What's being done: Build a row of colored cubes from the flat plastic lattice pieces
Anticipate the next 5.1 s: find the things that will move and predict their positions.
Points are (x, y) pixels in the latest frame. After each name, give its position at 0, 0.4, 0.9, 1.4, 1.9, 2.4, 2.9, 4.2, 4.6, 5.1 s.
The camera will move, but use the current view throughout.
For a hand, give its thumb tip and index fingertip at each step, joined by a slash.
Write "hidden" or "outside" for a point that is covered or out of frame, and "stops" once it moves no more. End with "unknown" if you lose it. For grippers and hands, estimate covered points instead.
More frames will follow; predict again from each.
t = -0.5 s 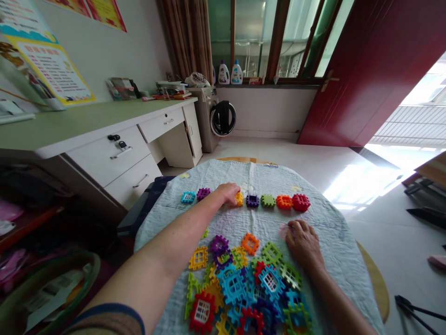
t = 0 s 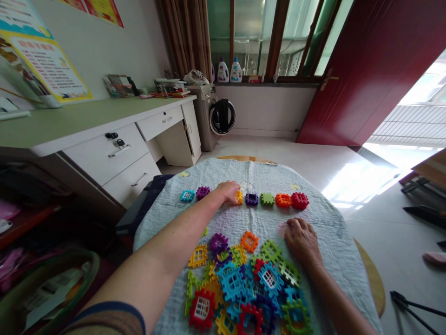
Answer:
dark purple open frame piece: hidden hidden hidden hidden (223, 231) (230, 222) stops
dark purple lattice piece: (224, 255) (224, 255) (224, 255) hidden hidden hidden hidden (222, 247) (222, 241) (232, 217)
left hand: (237, 204)/(238, 193) (221, 218)/(228, 213) (195, 251)/(203, 244) (206, 265)/(228, 251) (218, 234)/(225, 223) (246, 298)/(253, 272) (232, 285)/(245, 275) (221, 261)/(226, 244) (221, 254)/(223, 242) (236, 227)/(230, 216)

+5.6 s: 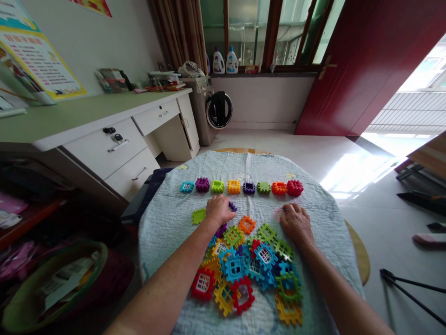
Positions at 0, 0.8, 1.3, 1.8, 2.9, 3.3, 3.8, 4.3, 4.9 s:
dark purple open frame piece: (232, 207) (249, 187) stops
dark purple lattice piece: (231, 205) (248, 185) stops
light blue arch piece: hidden hidden hidden hidden hidden hidden hidden (223, 232) (209, 244)
light blue four-pane piece: (233, 267) (233, 267) (233, 267) (233, 267) (233, 267) (233, 267) (236, 260) (230, 230) (224, 245)
left hand: (234, 213)/(229, 206) (249, 194)/(248, 184) (251, 193)/(252, 185) (252, 194)/(255, 177) (192, 228)/(198, 225) (203, 237)/(206, 230) (235, 267)/(237, 249) (227, 232)/(226, 229) (208, 244)/(208, 239)

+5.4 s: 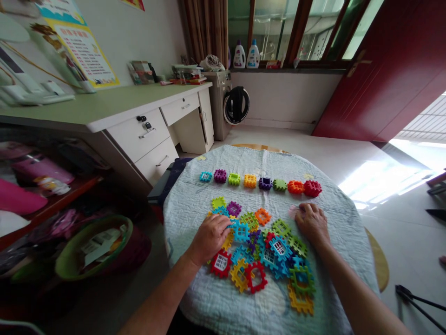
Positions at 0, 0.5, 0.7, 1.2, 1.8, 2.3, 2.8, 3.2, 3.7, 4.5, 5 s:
light blue window piece: (221, 212) (221, 212) (223, 214) (222, 211) (220, 207) (223, 204) (217, 211) (219, 211) (226, 230) (227, 229) (214, 210)
light blue arch piece: (229, 226) (225, 231) (225, 231) (225, 231) (225, 231) (225, 231) (225, 231) (225, 231) (225, 231) (227, 230) (214, 211)
left hand: (230, 229)/(233, 227) (218, 221)/(223, 214) (217, 220)/(223, 213) (215, 219)/(221, 213) (214, 208)/(215, 211) (218, 206)/(218, 209) (212, 220)/(220, 203) (216, 219)/(224, 204) (226, 240)/(231, 225) (226, 240)/(227, 227) (215, 220)/(217, 206)

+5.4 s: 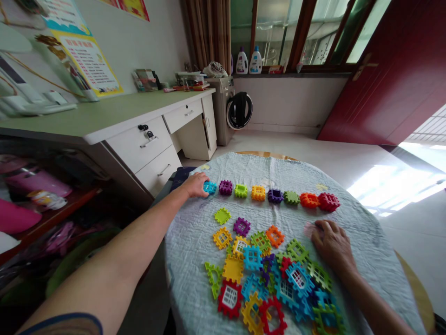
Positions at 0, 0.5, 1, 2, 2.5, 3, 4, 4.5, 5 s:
solid yellow square piece: (233, 269) (233, 269) (233, 269) (233, 269) (233, 265) (231, 265) (214, 258) stops
yellow open frame piece: (222, 238) (222, 238) (222, 238) (222, 238) (222, 238) (222, 238) (222, 238) (228, 231) (226, 228)
left hand: (206, 194)/(209, 184) (208, 194)/(214, 185) (208, 194)/(215, 184) (215, 247)/(224, 232) (236, 272)/(240, 255) (232, 268)/(233, 268) (217, 240)/(228, 237) (225, 242)/(228, 236) (221, 236)/(228, 224)

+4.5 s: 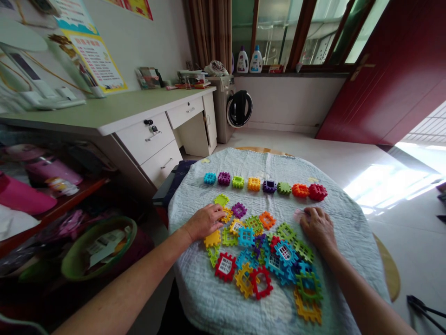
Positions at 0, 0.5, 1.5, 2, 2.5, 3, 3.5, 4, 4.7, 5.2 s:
solid yellow square piece: (213, 238) (213, 238) (212, 237) (213, 234) (213, 221) (223, 213) (222, 213) (224, 211) (253, 180) (255, 181)
yellow open frame piece: (225, 215) (223, 213) (222, 215) (222, 215) (222, 215) (222, 215) (222, 216) (226, 213) (254, 181) (256, 183)
left hand: (222, 225)/(225, 220) (219, 219)/(226, 209) (218, 234)/(216, 218) (214, 248)/(215, 230) (217, 231)/(214, 218) (226, 220)/(220, 206) (224, 219)/(220, 212) (225, 219)/(224, 209) (251, 185)/(253, 177) (252, 186)/(254, 179)

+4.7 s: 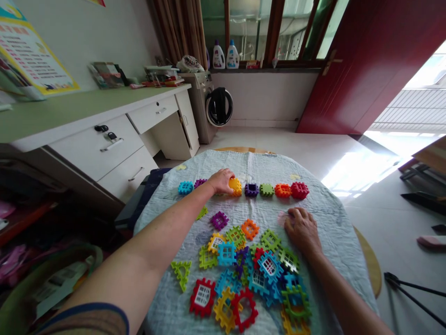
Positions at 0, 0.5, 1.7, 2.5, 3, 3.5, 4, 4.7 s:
yellow piece with white lattice: (216, 242) (216, 242) (212, 249) (192, 235) stops
lime green window piece: (208, 256) (208, 256) hidden hidden (211, 252) (213, 251) (213, 240) (213, 240)
left hand: (231, 191)/(233, 181) (233, 192)/(235, 183) (214, 255)/(224, 240) (220, 266)/(227, 245) (218, 261)/(226, 241) (211, 260)/(215, 243) (205, 226)/(206, 218) (202, 213)/(204, 201)

